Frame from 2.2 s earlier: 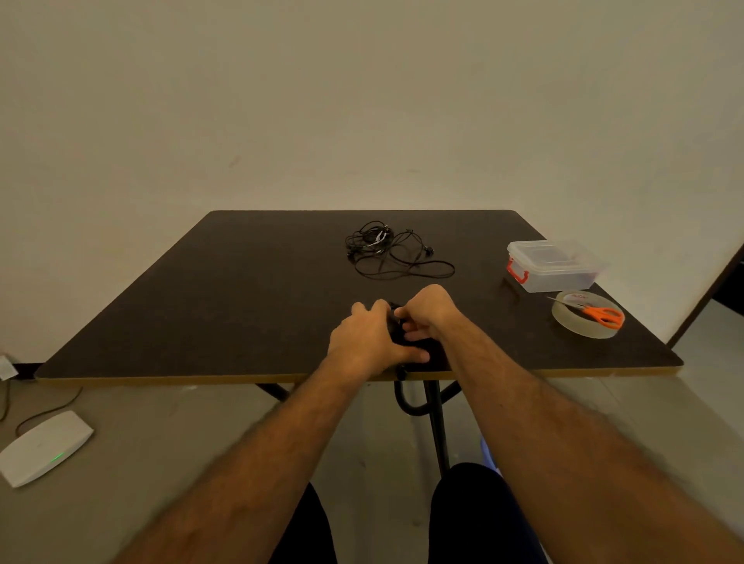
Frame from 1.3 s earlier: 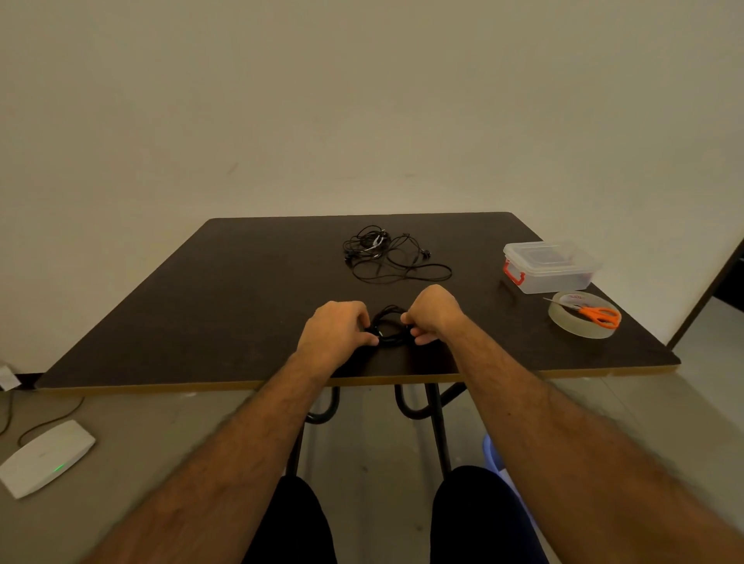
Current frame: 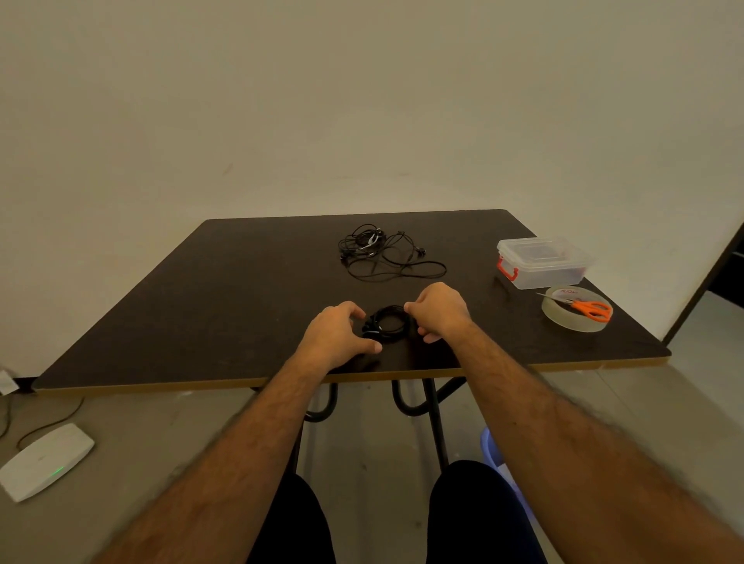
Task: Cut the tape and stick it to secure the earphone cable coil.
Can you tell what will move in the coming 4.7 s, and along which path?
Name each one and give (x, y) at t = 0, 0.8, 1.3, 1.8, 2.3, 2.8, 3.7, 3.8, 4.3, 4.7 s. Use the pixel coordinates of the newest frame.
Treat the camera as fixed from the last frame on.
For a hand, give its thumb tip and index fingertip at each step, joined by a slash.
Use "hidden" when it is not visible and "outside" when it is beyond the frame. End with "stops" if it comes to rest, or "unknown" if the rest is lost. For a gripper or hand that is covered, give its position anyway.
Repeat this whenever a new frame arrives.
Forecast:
orange-handled scissors: (582, 307) (585, 306) (587, 306) (588, 304) (588, 303) (590, 300) (588, 309) (586, 328) (566, 349) (560, 346)
left hand: (379, 343)/(364, 311) (468, 296)/(466, 292) (537, 309)/(525, 297) (542, 309)/(545, 304) (546, 305)/(545, 307) (533, 313)/(529, 315) (522, 326)/(521, 329) (524, 324)/(523, 328) (524, 318)/(527, 323) (522, 317)/(522, 323)
right hand: (407, 302)/(415, 309) (535, 282)/(535, 278) (585, 311)/(586, 299) (586, 311)/(582, 299) (583, 310)/(585, 298) (586, 301)/(599, 295) (575, 302)/(572, 308) (570, 322)/(563, 335) (559, 323)/(536, 362) (552, 321)/(533, 356)

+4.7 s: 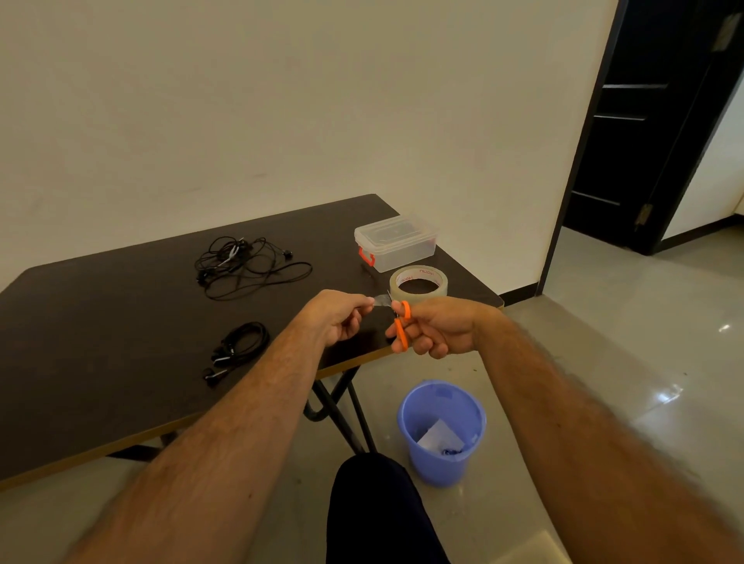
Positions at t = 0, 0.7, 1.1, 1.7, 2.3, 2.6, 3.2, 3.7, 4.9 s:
roll of clear tape: (418, 285) (418, 285) (418, 285) (408, 283) (408, 284) (401, 286) (397, 282) (387, 285) (391, 286)
piece of clear tape: hidden (372, 303) (364, 289) (385, 294) hidden hidden hidden hidden (364, 302)
left hand: (372, 303)/(373, 308) (363, 307)/(366, 311) (357, 290)/(357, 297) (399, 302)/(389, 299) (373, 293)/(369, 288) (361, 293)/(364, 292) (365, 298)/(369, 297) (371, 299)/(369, 299) (356, 303)/(357, 304)
right hand: (392, 302)/(388, 338) (387, 317)/(394, 334) (402, 326)/(420, 300) (400, 309)/(408, 286) (404, 316)/(416, 295) (402, 316)/(415, 297) (403, 308)/(413, 290) (404, 310)/(414, 292) (386, 297)/(395, 288)

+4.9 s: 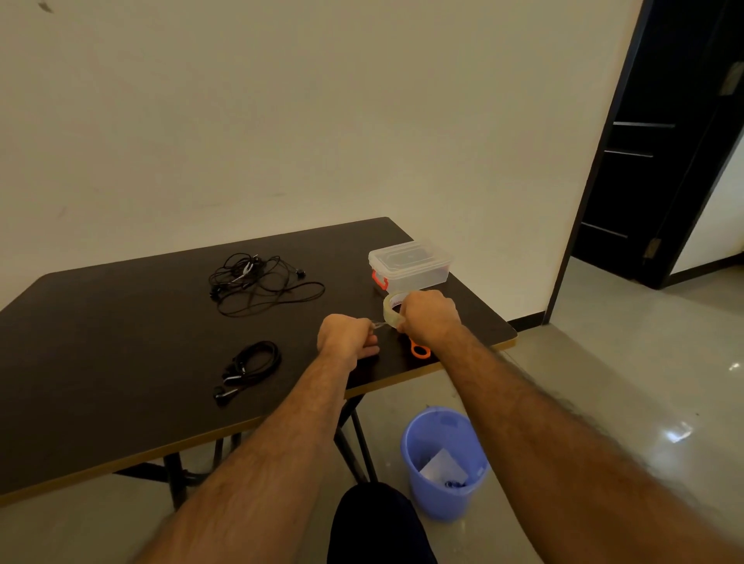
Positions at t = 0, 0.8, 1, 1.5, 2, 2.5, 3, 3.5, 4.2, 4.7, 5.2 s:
coiled black earphones: (251, 367) (251, 367) (251, 367) (251, 367) (251, 367) (251, 367) (251, 364) (252, 366) (236, 374) (245, 370) (228, 368)
roll of clear tape: (402, 309) (409, 310) (409, 311) (394, 326) stops
piece of clear tape: (377, 326) (366, 313) (366, 311) (323, 303) (263, 313) (261, 308) (276, 318) (263, 312) (238, 325) (248, 310) (240, 293)
left hand: (369, 326)/(370, 328) (357, 320)/(357, 318) (357, 318)/(359, 318) (312, 312)/(315, 309) (255, 318)/(260, 314) (226, 326)/(230, 324) (256, 378)/(259, 359) (256, 368)/(258, 359) (253, 350)/(270, 352) (241, 333)/(261, 348) (222, 330)/(242, 330)
right hand: (398, 322)/(408, 313) (406, 324)/(411, 312) (402, 304)/(409, 300) (331, 296)/(332, 303) (264, 304)/(274, 313) (269, 304)/(271, 308) (280, 309)/(282, 315) (268, 303)/(271, 312) (238, 306)/(246, 319) (256, 282)/(258, 295) (253, 266)/(253, 287)

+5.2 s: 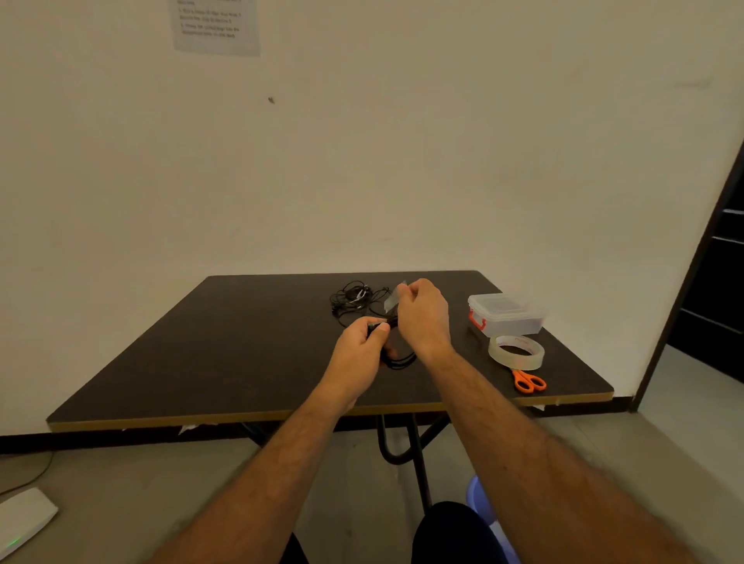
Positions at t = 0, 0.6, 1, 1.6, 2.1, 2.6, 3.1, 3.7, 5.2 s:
coiled black earphones: (396, 347) (393, 310) (408, 305) (402, 302) (395, 306) (393, 311) (393, 311) (390, 304) (399, 310)
piece of clear tape: (393, 300) (406, 273) (407, 284) (398, 275) (397, 273) (398, 274) (393, 276) (399, 270) hidden
left hand: (385, 321)/(397, 325) (380, 277)/(385, 299) (398, 268)/(411, 283) (393, 264)/(409, 278) (388, 268)/(403, 281) (398, 293)/(405, 292) (409, 289)/(409, 286) (402, 275)/(409, 260) (406, 282)/(408, 270)
right hand: (406, 282)/(403, 297) (404, 260)/(419, 258) (406, 273)/(416, 270) (399, 265)/(406, 266) (399, 274)/(405, 274) (400, 280)/(408, 276) (394, 268)/(408, 275) (399, 249)/(415, 272) (397, 283)/(400, 304)

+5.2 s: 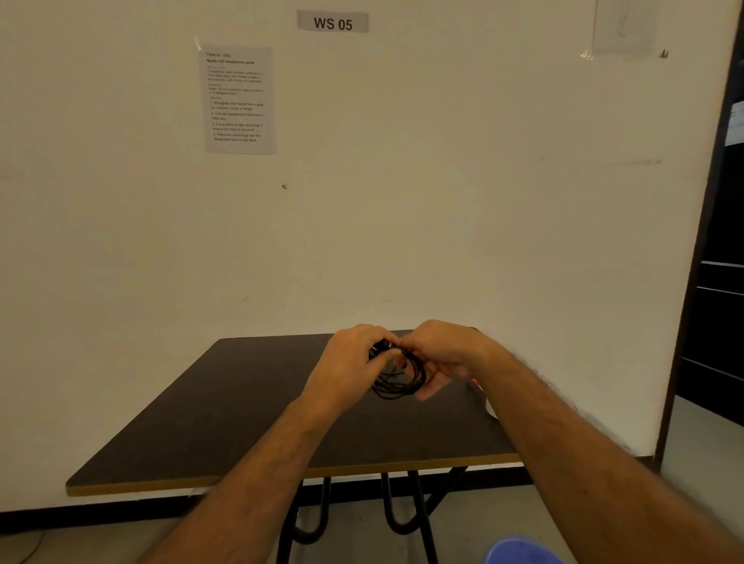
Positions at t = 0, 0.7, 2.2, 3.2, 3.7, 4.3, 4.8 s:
coiled black earphones: (398, 371) (387, 366) (392, 378) (387, 395) (391, 398) (399, 407) (410, 421)
left hand: (399, 347)/(400, 337) (386, 350)/(388, 352) (393, 353)/(396, 354) (384, 358)/(395, 366) (386, 372)/(398, 371) (381, 371)/(395, 380) (400, 403)/(400, 401)
right hand: (391, 348)/(396, 366) (401, 353)/(390, 339) (393, 354)/(394, 358) (387, 369)/(387, 366) (385, 376)/(387, 371) (407, 384)/(405, 380) (422, 404)/(417, 404)

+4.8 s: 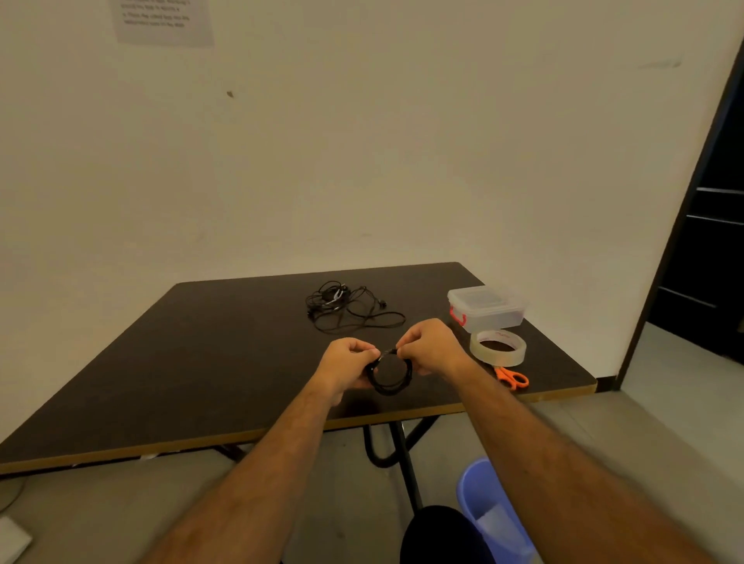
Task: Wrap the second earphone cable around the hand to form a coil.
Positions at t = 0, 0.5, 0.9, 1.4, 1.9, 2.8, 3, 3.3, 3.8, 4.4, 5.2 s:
coiled black earphones: (388, 371) (405, 372) stops
loose black earphones: (359, 313) (359, 313) (359, 313) (359, 313) (359, 301) (331, 205) (326, 185) (308, 155) (298, 121) (313, 162) (337, 143)
left hand: (376, 352)/(377, 350) (385, 345)/(390, 349) (351, 331)/(353, 322) (348, 327)/(346, 312) (351, 309)/(353, 305) (332, 201)/(343, 206) (301, 161)/(334, 184) (264, 109)/(298, 134) (296, 46)/(292, 81) (316, 182)/(287, 213) outside/(334, 50)
right hand: (401, 352)/(396, 353) (418, 352)/(413, 354) (399, 333)/(397, 331) (361, 325)/(362, 299) (370, 308)/(371, 310) (335, 187)/(336, 189) (328, 163)/(335, 159) (348, 120)/(337, 84) (288, 82)/(290, 50) (320, 33)/(336, 46) outside

